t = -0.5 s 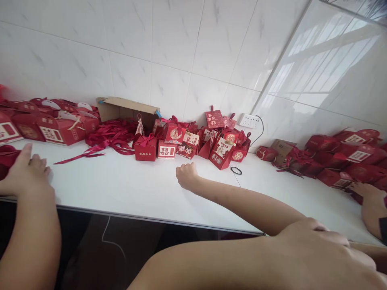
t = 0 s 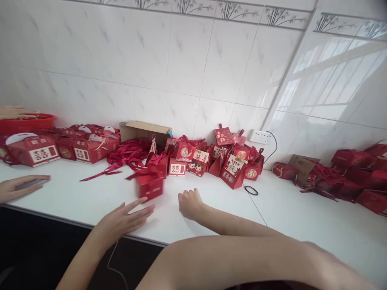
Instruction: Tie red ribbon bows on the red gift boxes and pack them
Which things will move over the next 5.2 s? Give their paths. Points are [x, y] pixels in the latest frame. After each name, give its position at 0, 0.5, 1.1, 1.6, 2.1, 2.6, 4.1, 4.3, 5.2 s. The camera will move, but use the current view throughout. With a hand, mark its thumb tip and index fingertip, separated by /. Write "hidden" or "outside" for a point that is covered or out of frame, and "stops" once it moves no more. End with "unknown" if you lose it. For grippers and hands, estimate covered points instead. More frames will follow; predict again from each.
red gift box with round gold emblem and ribbon bow: [150, 184] [210, 178] [216, 179] [217, 178] [213, 177] [212, 179] [219, 179] stops
left hand: [155, 217]/[170, 202] [188, 176]/[189, 172] [207, 178]/[201, 169] [209, 185]/[203, 170] [208, 178]/[199, 169] [208, 178]/[200, 170] [205, 177]/[203, 181] [205, 176]/[203, 180] [206, 181]/[206, 182]
right hand: [181, 205]/[182, 200] [212, 183]/[212, 183] [213, 188]/[219, 172] [221, 180]/[223, 186] [215, 187]/[218, 193] [221, 182]/[222, 179] [224, 177]/[226, 186] stops

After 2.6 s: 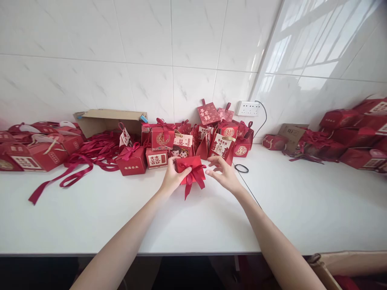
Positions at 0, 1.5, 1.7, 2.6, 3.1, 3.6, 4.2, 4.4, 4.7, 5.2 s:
left hand: [191, 167]/[181, 159] [186, 167]/[185, 171] [185, 166]/[184, 171] [188, 171]/[188, 172] [189, 170]/[188, 173] [187, 168]/[185, 170] [186, 172]/[184, 175] [187, 173]/[184, 176] [187, 176]/[182, 179] [187, 173]/[184, 176]
right hand: [204, 170]/[207, 165] [207, 164]/[212, 173] [206, 164]/[210, 173] [206, 164]/[210, 174] [206, 164]/[210, 174] [206, 164]/[210, 174] [205, 165]/[209, 175] stops

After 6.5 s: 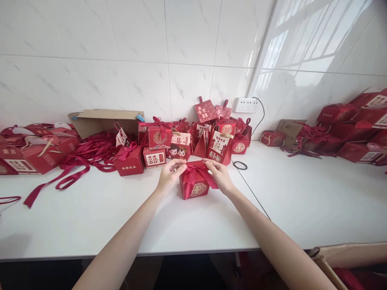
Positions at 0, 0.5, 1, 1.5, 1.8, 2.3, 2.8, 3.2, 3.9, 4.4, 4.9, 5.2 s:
left hand: [187, 166]/[186, 163] [185, 166]/[182, 160] [185, 163]/[182, 162] [178, 161]/[180, 162] [182, 164]/[180, 166] [186, 167]/[180, 167] [183, 166]/[182, 164] [184, 167]/[182, 165] [180, 163]/[169, 174] [184, 166]/[178, 174] stops
right hand: [206, 161]/[205, 170] [205, 161]/[203, 169] [204, 163]/[203, 172] [203, 163]/[203, 172] [203, 163]/[201, 171] [203, 164]/[200, 172] [202, 165]/[200, 173] [202, 165]/[200, 173] [202, 165]/[202, 174] [203, 166]/[200, 171] stops

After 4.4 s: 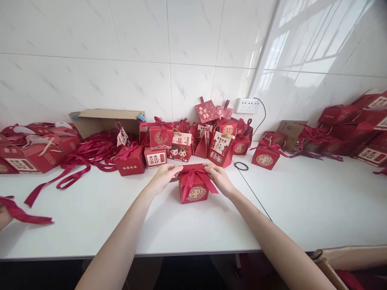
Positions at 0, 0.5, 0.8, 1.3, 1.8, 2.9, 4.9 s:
red gift box with round gold emblem and ribbon bow: [194, 184] [194, 183] [193, 183] [191, 175] [233, 182] outside hidden
left hand: [186, 166]/[179, 174] [185, 169]/[180, 175] [184, 168]/[180, 175] [183, 168]/[178, 173] [213, 175]/[208, 178] [318, 209]/[317, 209] outside
right hand: [204, 166]/[201, 171] [204, 168]/[200, 172] [206, 168]/[205, 173] [198, 190]/[198, 152] [240, 201]/[256, 149] outside unknown

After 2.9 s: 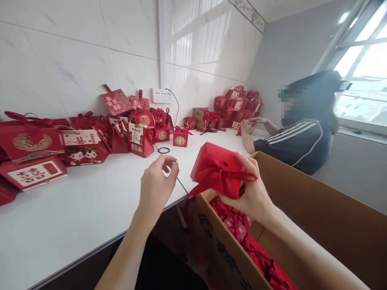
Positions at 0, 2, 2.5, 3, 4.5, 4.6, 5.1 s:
red gift box with gold fan design, bow and cord handle: [31, 141] [31, 141] [31, 141] hidden [114, 167] [114, 167] [104, 166]
left hand: [178, 167]/[179, 167] [217, 216]/[222, 206] [73, 167]/[71, 155] unknown

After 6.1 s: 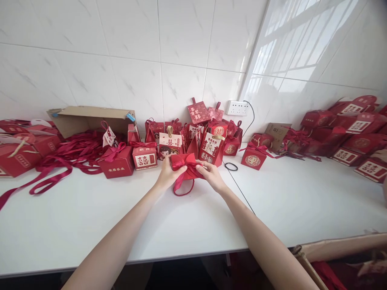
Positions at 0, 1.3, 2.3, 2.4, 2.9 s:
right hand: [196, 165]/[193, 168] [172, 184]/[179, 194] [196, 164]/[197, 176] [199, 163]/[203, 172] [196, 180]/[204, 185]

